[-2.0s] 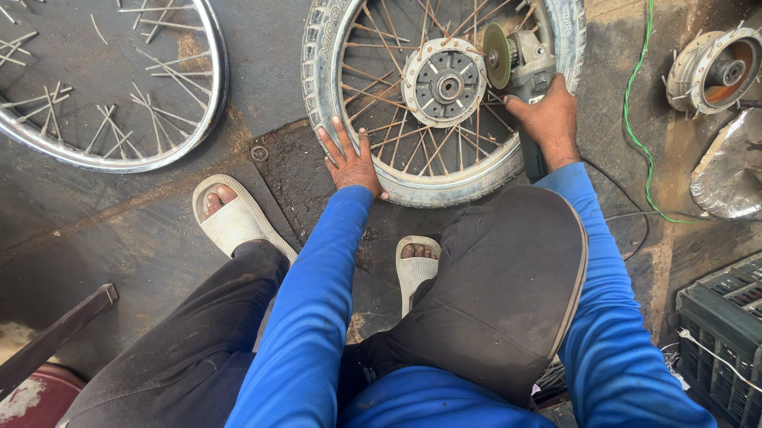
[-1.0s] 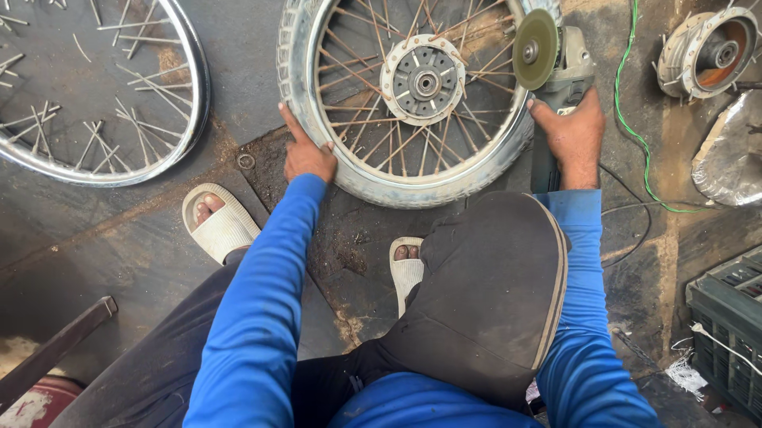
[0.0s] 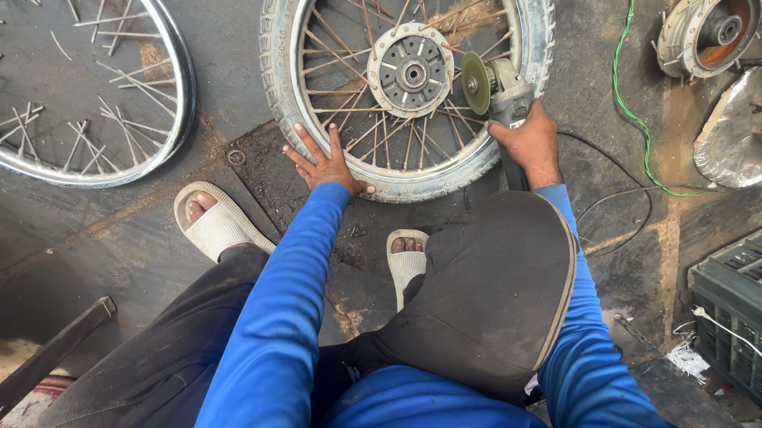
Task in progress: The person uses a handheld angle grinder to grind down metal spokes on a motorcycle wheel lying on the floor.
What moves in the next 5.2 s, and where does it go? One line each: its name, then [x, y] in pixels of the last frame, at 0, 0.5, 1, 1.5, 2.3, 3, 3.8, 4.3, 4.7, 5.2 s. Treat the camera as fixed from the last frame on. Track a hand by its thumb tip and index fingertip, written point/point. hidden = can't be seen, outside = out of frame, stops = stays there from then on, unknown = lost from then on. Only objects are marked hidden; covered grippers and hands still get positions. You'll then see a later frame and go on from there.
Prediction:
angle grinder: [510, 102] [507, 98] [507, 97] [509, 101] [506, 103] [516, 89] [511, 85] [510, 78] stops
right hand: [490, 123]/[521, 105] [488, 122]/[518, 105] [488, 122]/[520, 102] [488, 122]/[522, 102] [487, 123]/[522, 105] [493, 107]/[525, 94] [488, 104]/[521, 87] stops

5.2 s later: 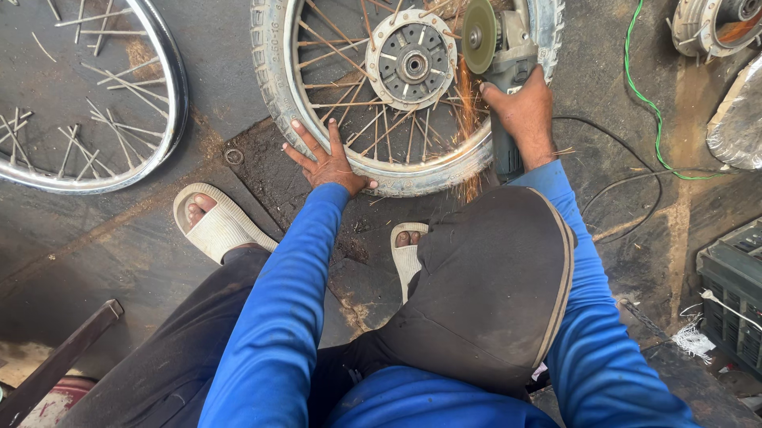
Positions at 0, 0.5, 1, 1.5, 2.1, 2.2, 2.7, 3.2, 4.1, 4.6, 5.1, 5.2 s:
motorcycle wheel with tire and rusty spokes: [410, 62] [413, 59] [410, 49] [400, 67] [405, 70] [402, 87] [406, 69] [401, 62] stops
angle grinder: [510, 65] [516, 64] [528, 58] [502, 107] [497, 104] [493, 122] [495, 113] [491, 106] [486, 117] [493, 110] [493, 102] [492, 104]
left hand: [378, 187]/[330, 122] [377, 185]/[332, 122] [319, 143]/[303, 77] [347, 197]/[323, 125] [331, 179]/[327, 130] [347, 196]/[323, 138] [351, 192]/[325, 128] stops
right hand: [486, 91]/[519, 76] [488, 91]/[524, 71] [500, 87]/[536, 66] [483, 132]/[515, 118] [477, 131]/[506, 117] [476, 131]/[507, 115] [471, 133]/[506, 122] [469, 128]/[504, 115] [469, 137]/[502, 125] [469, 125]/[502, 117] [469, 119]/[501, 110] [468, 119]/[500, 110]

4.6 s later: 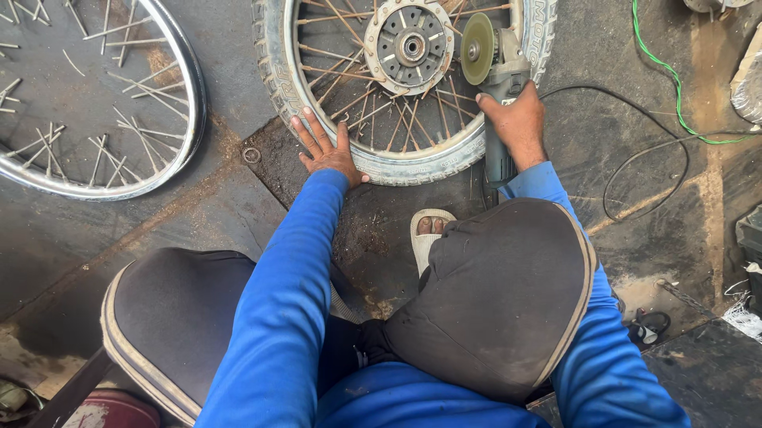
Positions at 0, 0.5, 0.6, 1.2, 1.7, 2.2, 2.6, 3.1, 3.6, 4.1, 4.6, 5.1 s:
motorcycle wheel with tire and rusty spokes: [408, 50] [409, 49] [408, 48] [410, 49] [407, 49] [407, 45] [404, 47] [378, 24] [373, 32] [362, 52] [360, 11] [358, 17]
angle grinder: [505, 81] [504, 73] [504, 75] [505, 71] [503, 67] [500, 69] [517, 76] [533, 87] [520, 122] [535, 161] [451, 100] [448, 74]
left hand: [371, 179]/[341, 121] [371, 178]/[342, 122] [371, 178]/[342, 121] [372, 178]/[342, 120] [371, 178]/[341, 120] [372, 177]/[341, 119] [365, 178]/[340, 118] [246, 78]/[264, 12] [278, 139]/[262, 34] [281, 143]/[271, 53] [291, 133]/[246, 37] [297, 133]/[252, 47]
right hand: [482, 98]/[515, 87] [481, 92]/[513, 80] [481, 93]/[512, 80] [480, 90]/[512, 78] [480, 87]/[513, 76] [477, 89]/[512, 77] [493, 91]/[521, 79] [505, 102]/[542, 78] [489, 135]/[533, 125] [507, 156]/[542, 147] [424, 112]/[456, 111] [423, 90]/[456, 90]

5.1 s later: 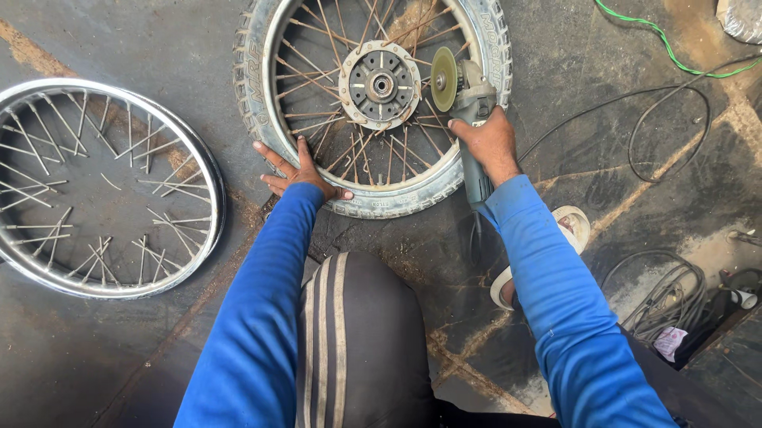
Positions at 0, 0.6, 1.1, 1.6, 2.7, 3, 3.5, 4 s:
right hand: [453, 126]/[484, 115] [452, 127]/[485, 114] [454, 129]/[484, 113] [454, 130]/[485, 114] [453, 128]/[483, 114] [455, 127]/[482, 113] [452, 116]/[481, 101] [450, 112]/[481, 99]

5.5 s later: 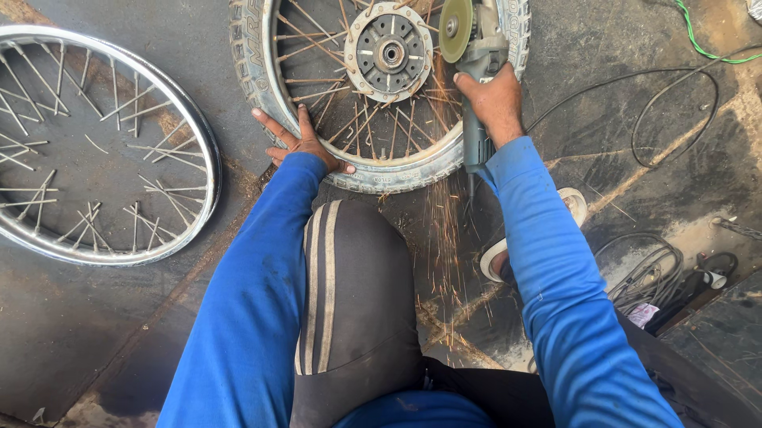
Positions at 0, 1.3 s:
motorcycle wheel with tire and rusty spokes: [387, 55] [364, 41]
angle grinder: [481, 59] [570, 130]
left hand: [353, 172]/[300, 109] [329, 157]/[279, 162]
right hand: [458, 80]/[492, 69] [553, 133]/[563, 123]

